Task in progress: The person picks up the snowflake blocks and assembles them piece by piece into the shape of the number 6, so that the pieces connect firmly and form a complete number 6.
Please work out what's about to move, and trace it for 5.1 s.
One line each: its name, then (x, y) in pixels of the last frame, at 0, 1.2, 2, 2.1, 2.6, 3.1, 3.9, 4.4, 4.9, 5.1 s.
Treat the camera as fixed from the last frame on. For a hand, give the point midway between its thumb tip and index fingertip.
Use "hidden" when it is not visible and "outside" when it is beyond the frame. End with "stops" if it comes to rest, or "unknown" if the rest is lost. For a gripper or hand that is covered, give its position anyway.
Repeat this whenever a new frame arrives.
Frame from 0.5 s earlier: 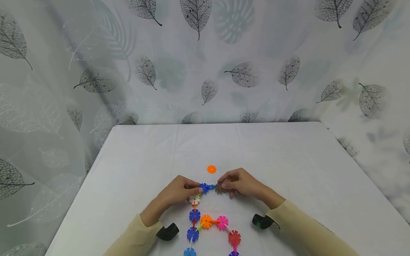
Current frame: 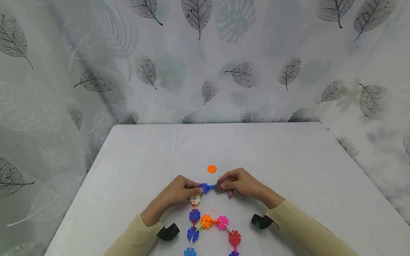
orange snowflake block: (212, 169) (212, 169) (212, 169) (212, 169) (212, 169) (212, 169) (214, 170) (220, 171) (228, 183) (227, 186)
right hand: (221, 185) (220, 187) (219, 187) (219, 185) (222, 153) (221, 152) (216, 170) (224, 171) (231, 183) (231, 187)

